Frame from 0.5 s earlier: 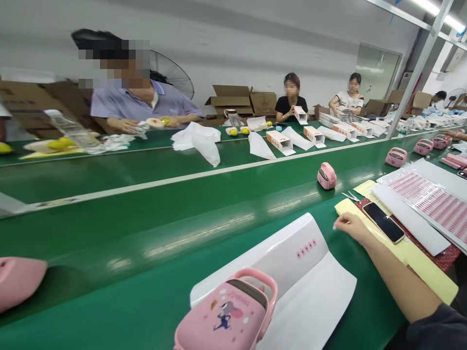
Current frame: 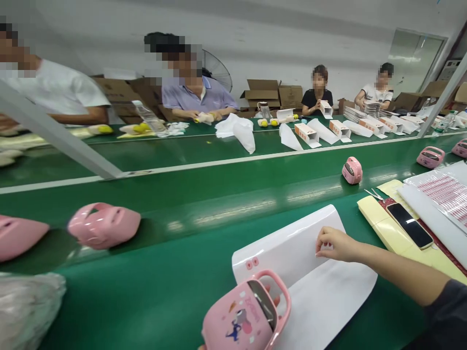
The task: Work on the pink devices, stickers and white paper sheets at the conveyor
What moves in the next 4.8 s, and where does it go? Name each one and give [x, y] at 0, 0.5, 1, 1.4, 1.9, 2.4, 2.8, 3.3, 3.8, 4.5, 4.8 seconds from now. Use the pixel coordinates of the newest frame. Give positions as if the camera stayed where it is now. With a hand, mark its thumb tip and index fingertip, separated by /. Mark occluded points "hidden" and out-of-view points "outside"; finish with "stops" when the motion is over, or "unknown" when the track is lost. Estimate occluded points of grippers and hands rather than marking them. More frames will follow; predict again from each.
pink device with cartoon print: hidden hidden [270, 329] [260, 333] [272, 324] [268, 321] [259, 315] [218, 306] [236, 300] [236, 299] [233, 310]
small round pink sticker: [255, 262] [255, 262] [255, 262] [255, 262] [255, 262] [250, 271] [245, 278] [239, 288] [249, 285] hidden hidden
right hand: [316, 257]/[316, 255] [282, 253]/[278, 244] [256, 270]/[258, 266] [258, 273]/[256, 260] [265, 274]/[250, 242] [262, 236]/[261, 228] [262, 229]/[260, 231] [234, 295]/[243, 298] [244, 289]/[248, 296] [244, 294]/[251, 264] [259, 247]/[254, 241]

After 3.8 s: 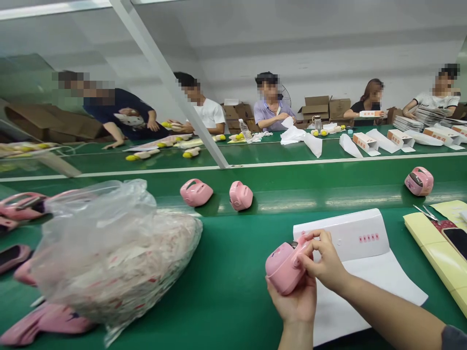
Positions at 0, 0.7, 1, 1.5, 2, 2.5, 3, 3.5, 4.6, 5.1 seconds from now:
pink device with cartoon print: [288, 266] [290, 265] [288, 272] [293, 286] [286, 281] [309, 281] [312, 281] [318, 294] [398, 214] [392, 219]
white sticker backing sheet: [354, 270] [354, 270] [354, 270] [354, 270] [354, 270] [354, 270] [354, 270] [354, 270] [328, 259] [345, 242]
small round pink sticker: [299, 240] [299, 240] [299, 240] [304, 233] [307, 227] [311, 264] [315, 263] hidden hidden hidden
left hand: [275, 272]/[289, 249] [280, 270]/[293, 251] [274, 278]/[285, 258] [271, 292]/[287, 272] [267, 291]/[277, 270] [303, 318]/[290, 260] [316, 304]/[294, 260] [318, 313]/[307, 274] [298, 247]/[293, 245] unknown
right hand: [298, 257]/[300, 264] [297, 261]/[303, 241] [307, 232]/[303, 226] [304, 235]/[302, 228] [306, 226]/[307, 227] [303, 269]/[308, 264] [310, 273]/[313, 267] [314, 302]/[306, 244] [405, 213]/[407, 219] [421, 253]/[429, 237]

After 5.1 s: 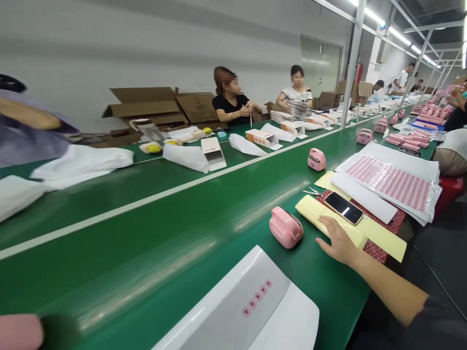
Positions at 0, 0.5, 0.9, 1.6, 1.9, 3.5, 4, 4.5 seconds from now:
white sticker backing sheet: [245, 288] [261, 254] [261, 254] [261, 254] [261, 254] [261, 254] [189, 311] outside
yellow backing paper strip: [350, 226] [347, 225] [345, 224] [347, 220] [389, 220] [375, 238] [376, 234] [376, 234]
right hand: [316, 239]/[317, 220] [350, 252]/[347, 240] [353, 247]/[348, 253] [367, 242]/[361, 253] [432, 231]/[424, 229] [385, 255]/[377, 255] [354, 243]/[345, 243] [260, 321]/[247, 277]

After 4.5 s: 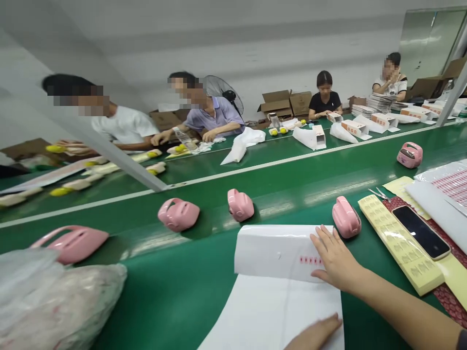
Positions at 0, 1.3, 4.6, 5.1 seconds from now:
white sticker backing sheet: [281, 287] [306, 298] [334, 275] [312, 274]
left hand: outside/[341, 318] [287, 310]/[285, 285] unknown
right hand: [311, 275]/[309, 238] [292, 264]/[290, 262] [374, 257]/[358, 250] [447, 223]/[458, 213]

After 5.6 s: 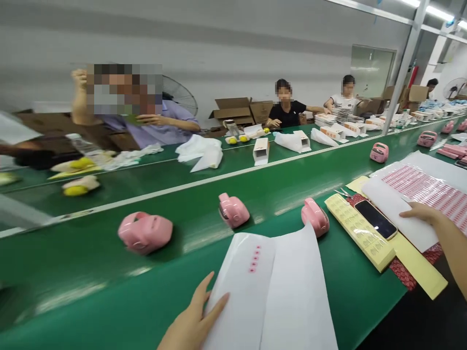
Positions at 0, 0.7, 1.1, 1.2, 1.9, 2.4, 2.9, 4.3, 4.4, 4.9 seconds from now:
white sticker backing sheet: [270, 292] [262, 318] [297, 279] [295, 281] [284, 294] [262, 333] [246, 335] [311, 252] [320, 248] [396, 207]
folded white paper bundle: [398, 212] [307, 286] [285, 327] [250, 342] [238, 345] hidden hidden hidden hidden hidden
left hand: [220, 288]/[207, 277] [226, 317]/[227, 308] [232, 330]/[239, 310] unknown
right hand: [398, 215]/[398, 210] [319, 275]/[314, 250] [281, 312]/[288, 293] [260, 326]/[263, 310] [245, 341]/[249, 319] [305, 274]/[309, 249] [277, 336]/[267, 333] [320, 279]/[307, 249] [326, 276]/[314, 244] [394, 196]/[394, 197]

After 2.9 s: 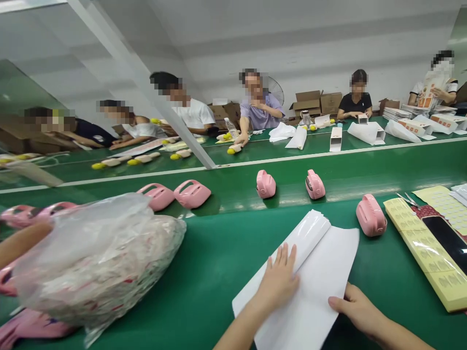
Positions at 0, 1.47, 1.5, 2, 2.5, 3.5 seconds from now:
white sticker backing sheet: [303, 282] [373, 245] [384, 246] outside outside outside
pink device with handle: [315, 185] [315, 185] [315, 185] [315, 185] [315, 185] [300, 228]
pink device with handle: [266, 184] [266, 184] [266, 184] [266, 184] [266, 184] [279, 180]
right hand: [327, 299]/[316, 290] [378, 275]/[363, 239] [386, 276]/[370, 238] outside [332, 174]/[338, 171] [305, 244]/[310, 238]

